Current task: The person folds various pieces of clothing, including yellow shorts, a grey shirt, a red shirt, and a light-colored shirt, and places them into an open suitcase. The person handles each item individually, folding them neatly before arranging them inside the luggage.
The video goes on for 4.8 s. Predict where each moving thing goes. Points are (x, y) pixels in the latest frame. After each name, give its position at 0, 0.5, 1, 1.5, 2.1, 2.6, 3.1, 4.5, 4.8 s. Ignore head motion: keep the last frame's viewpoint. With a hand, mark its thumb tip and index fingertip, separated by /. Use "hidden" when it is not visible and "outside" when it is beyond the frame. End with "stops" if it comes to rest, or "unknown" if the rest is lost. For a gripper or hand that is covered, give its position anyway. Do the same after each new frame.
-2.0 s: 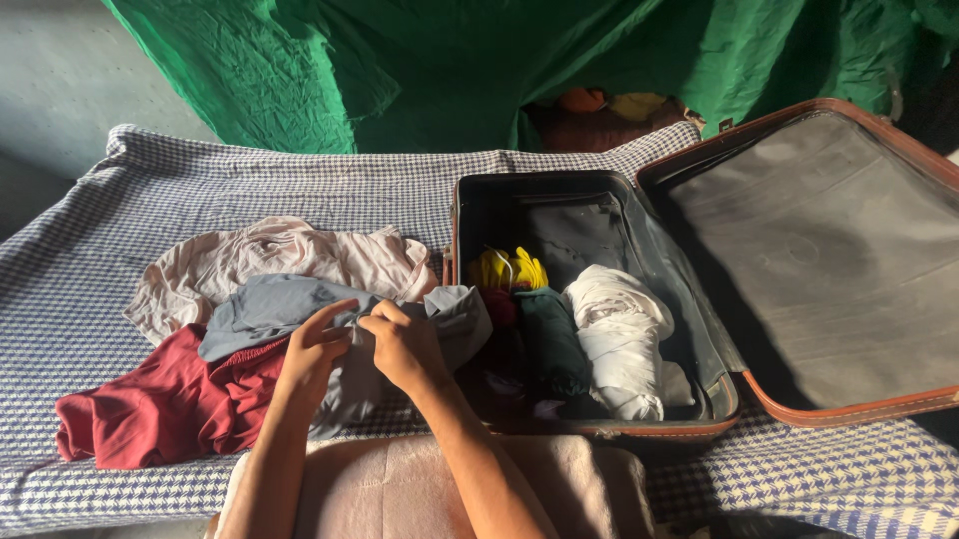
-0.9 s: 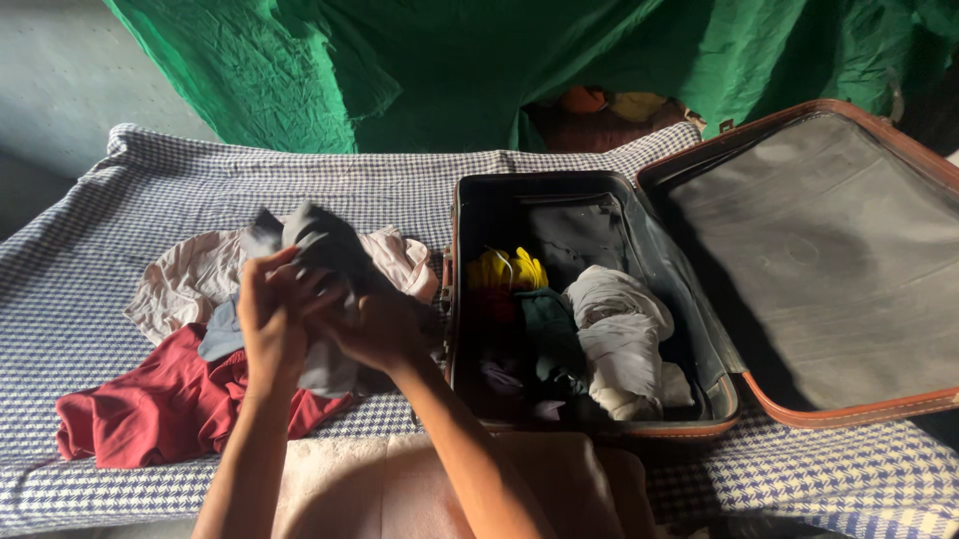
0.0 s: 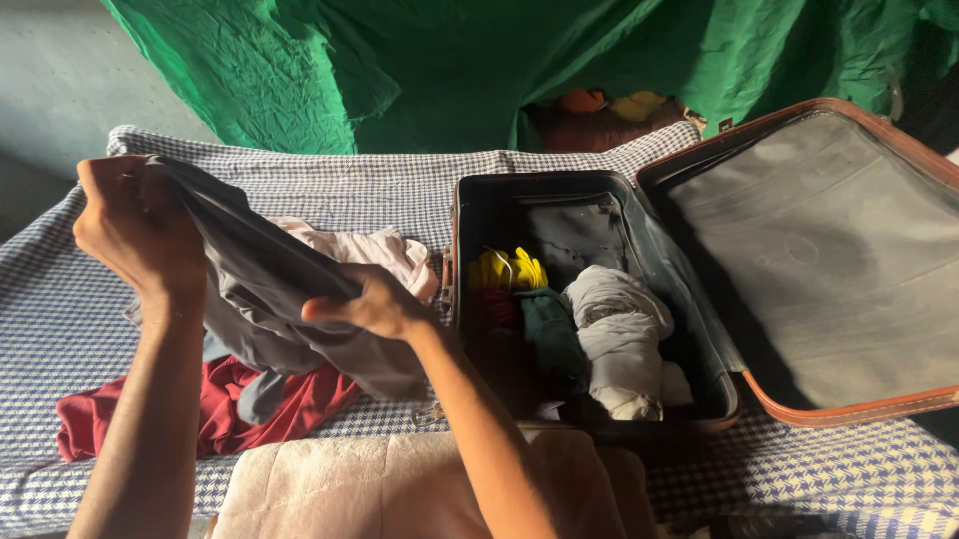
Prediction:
grey garment: (285, 292) (285, 263) (295, 265) (266, 287) (321, 277) (355, 288) (325, 243) (340, 351) (340, 352)
left hand: (141, 201)/(140, 182) (185, 190)/(165, 166) (173, 175)/(161, 162) (205, 210)/(202, 208) (281, 180)/(286, 192) (345, 233)/(355, 233) (277, 177)/(230, 132) (334, 315)/(345, 327) (332, 304)/(344, 310)
right hand: (310, 316)/(306, 280) (415, 263)/(420, 240) (403, 272)/(405, 266) (441, 284)/(436, 283) (363, 327)/(375, 316) (350, 273)/(368, 256) (380, 207)/(364, 199) (386, 332)/(371, 299) (386, 321)/(381, 289)

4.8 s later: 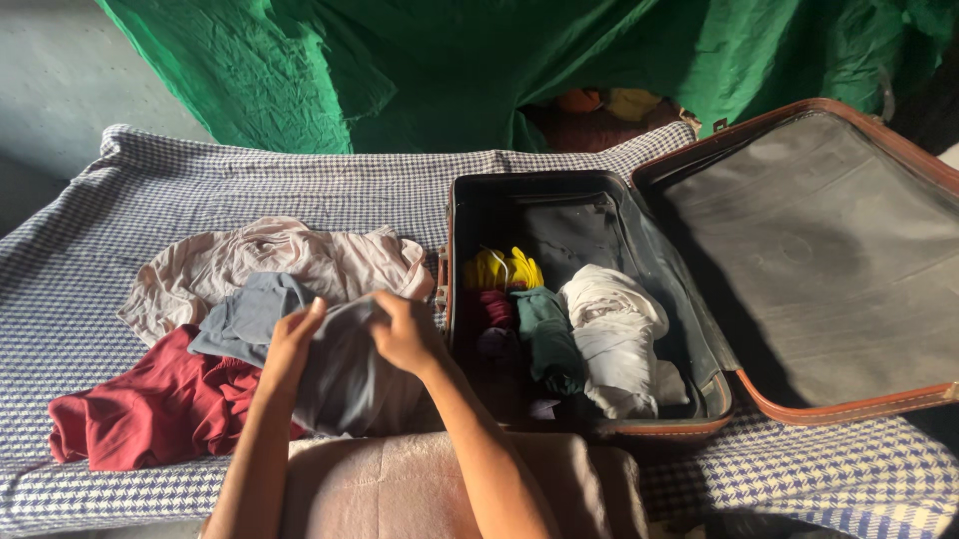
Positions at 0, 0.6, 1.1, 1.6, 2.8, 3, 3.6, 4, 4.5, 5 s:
grey garment: (333, 352) (344, 349) (330, 352) (345, 312) (316, 316) (329, 318) (322, 321) (316, 311) (303, 309) (300, 316)
left hand: (325, 304)/(337, 310) (349, 336)/(348, 300) (327, 325)/(328, 308) (348, 314)/(365, 322) (278, 340)/(305, 319) (279, 328)/(318, 309) (261, 331)/(309, 309) (254, 336)/(290, 308) (254, 364)/(275, 333) (241, 342)/(290, 315)
right hand: (379, 321)/(373, 289) (402, 314)/(384, 292) (362, 336)/(332, 298) (393, 288)/(417, 253) (297, 333)/(321, 330) (336, 315)/(331, 342) (307, 353)/(335, 309) (301, 340)/(304, 316) (281, 373)/(295, 356) (290, 312)/(359, 269)

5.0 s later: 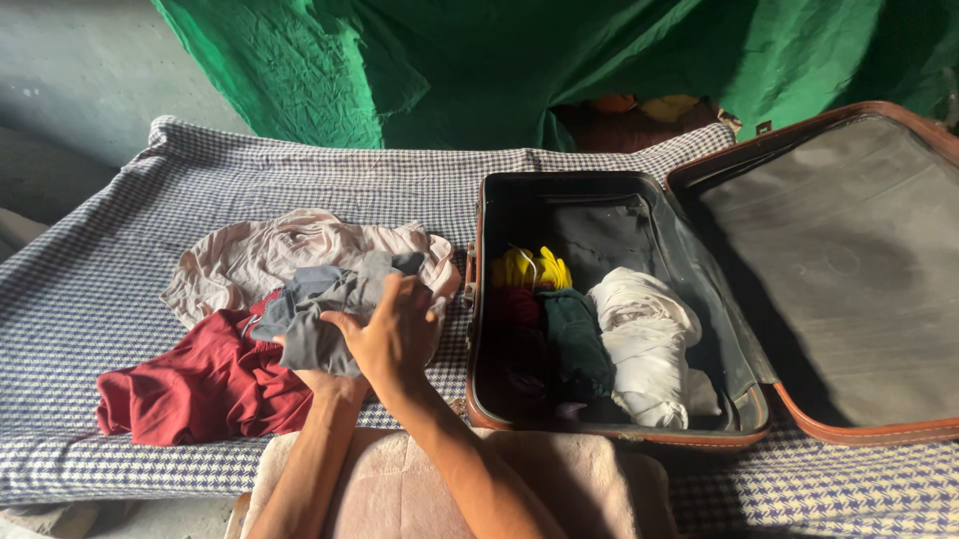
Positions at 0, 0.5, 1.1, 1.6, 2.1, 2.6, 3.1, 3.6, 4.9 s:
grey garment: (333, 310) (325, 315) (334, 307) (333, 320) (352, 347) (344, 333) (341, 330) (339, 337) (346, 331)
left hand: (276, 333)/(322, 308) (283, 333)/(322, 315) (306, 335)/(347, 309) (281, 314)/(316, 300) (308, 324)/(342, 308) (303, 329)/(339, 310) (295, 332)/(331, 313) (310, 315)/(346, 296) (314, 322)/(345, 301)
right hand: (324, 305)/(391, 266) (330, 333)/(341, 291) (312, 368)/(342, 333) (328, 381)/(348, 349) (339, 361)/(355, 328) (322, 400)/(344, 329) (320, 403)/(333, 347) (324, 370)/(351, 324) (329, 361)/(356, 317)

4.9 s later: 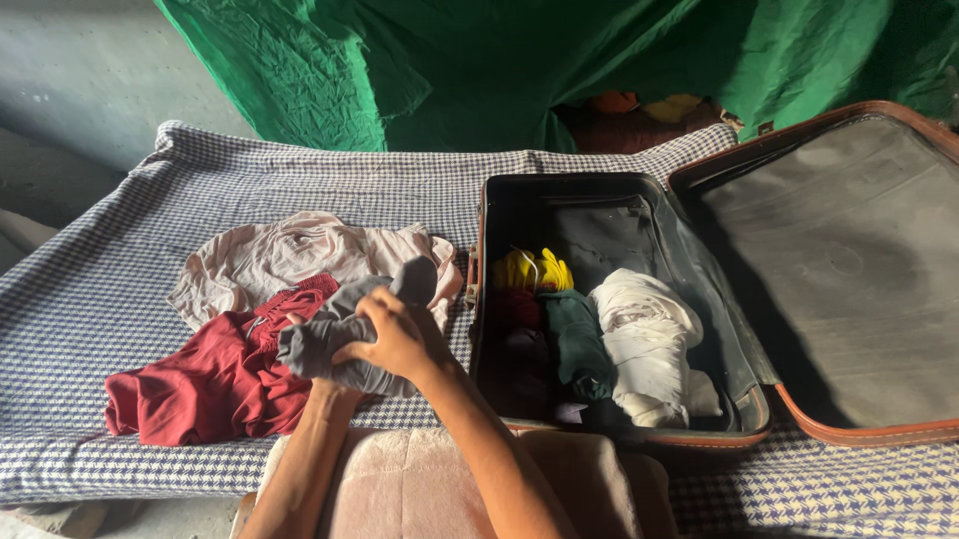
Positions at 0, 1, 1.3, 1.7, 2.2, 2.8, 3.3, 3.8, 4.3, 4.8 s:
grey garment: (351, 332) (346, 332) (343, 336) (356, 336) (351, 342) (384, 360) (415, 337) (411, 347) (466, 284) (642, 235)
left hand: (318, 323)/(350, 302) (306, 335)/(341, 325) (311, 330)/(349, 319) (315, 319)/(337, 309) (308, 316)/(361, 300) (369, 316)/(377, 324) (409, 329)/(390, 286) (376, 311)/(389, 300) (422, 270)/(434, 262) (534, 378)/(508, 324)
right hand: (334, 362)/(360, 318) (343, 387)/(351, 343) (340, 398)/(350, 350) (350, 359)/(377, 306) (371, 383)/(358, 330) (385, 385)/(385, 338) (413, 327)/(431, 312) (394, 350)/(395, 316) (463, 280)/(456, 278) (638, 213)/(699, 236)

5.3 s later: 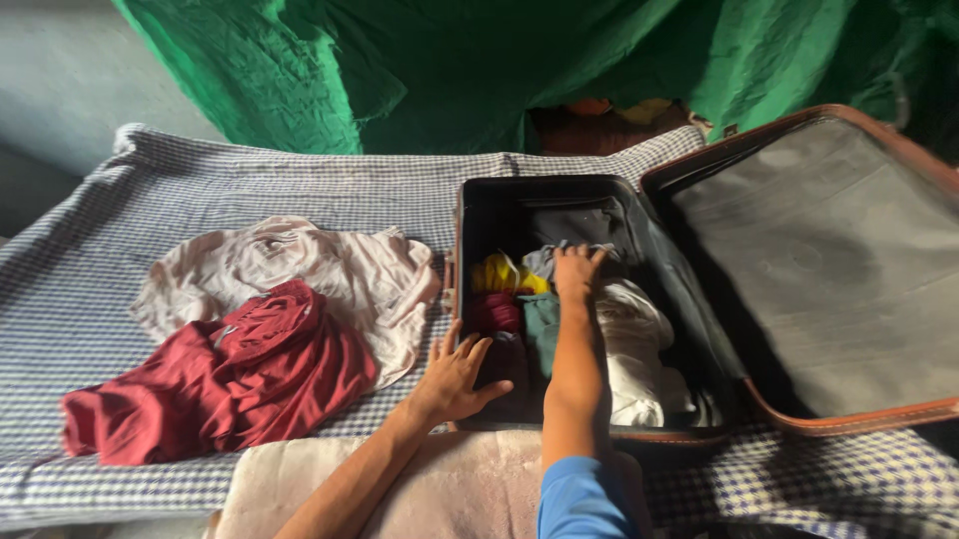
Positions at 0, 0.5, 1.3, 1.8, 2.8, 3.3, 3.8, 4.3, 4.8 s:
red drawstring pants: (228, 377) (228, 377) (196, 374) (218, 372) (220, 366) (222, 366) (238, 361) (271, 341) (273, 358)
left hand: (507, 388)/(484, 336) (500, 376)/(478, 328) (273, 384)/(217, 375) (259, 388)/(242, 367) (248, 351)/(232, 355) (257, 385)/(252, 374) (197, 376)/(203, 346) (279, 279)/(268, 276) (242, 325)/(242, 303)
right hand: (560, 255)/(560, 248) (560, 276)/(558, 249) (282, 359)/(283, 313) (292, 379)/(288, 348) (322, 340)/(329, 322) (363, 318)/(363, 311) (391, 273)/(385, 264) (484, 228)/(486, 211) (483, 283)/(480, 267)

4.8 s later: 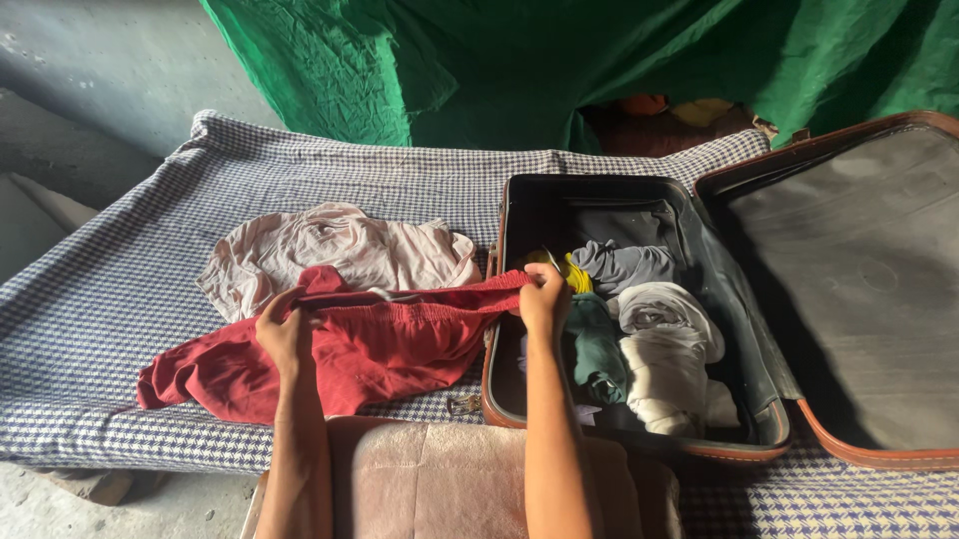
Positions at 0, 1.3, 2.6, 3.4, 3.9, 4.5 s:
red drawstring pants: (337, 344) (346, 337) (344, 188) (359, 334) stops
left hand: (300, 310)/(302, 289) (291, 302)/(279, 285) (137, 48)/(133, 37) (402, 269)/(392, 270) (407, 293)/(400, 290) (405, 305)/(420, 306)
right hand: (532, 284)/(530, 268) (504, 285)/(513, 283) (511, 98)/(521, 86) (433, 255)/(444, 258) (416, 296)/(425, 290) (438, 292)/(447, 273)

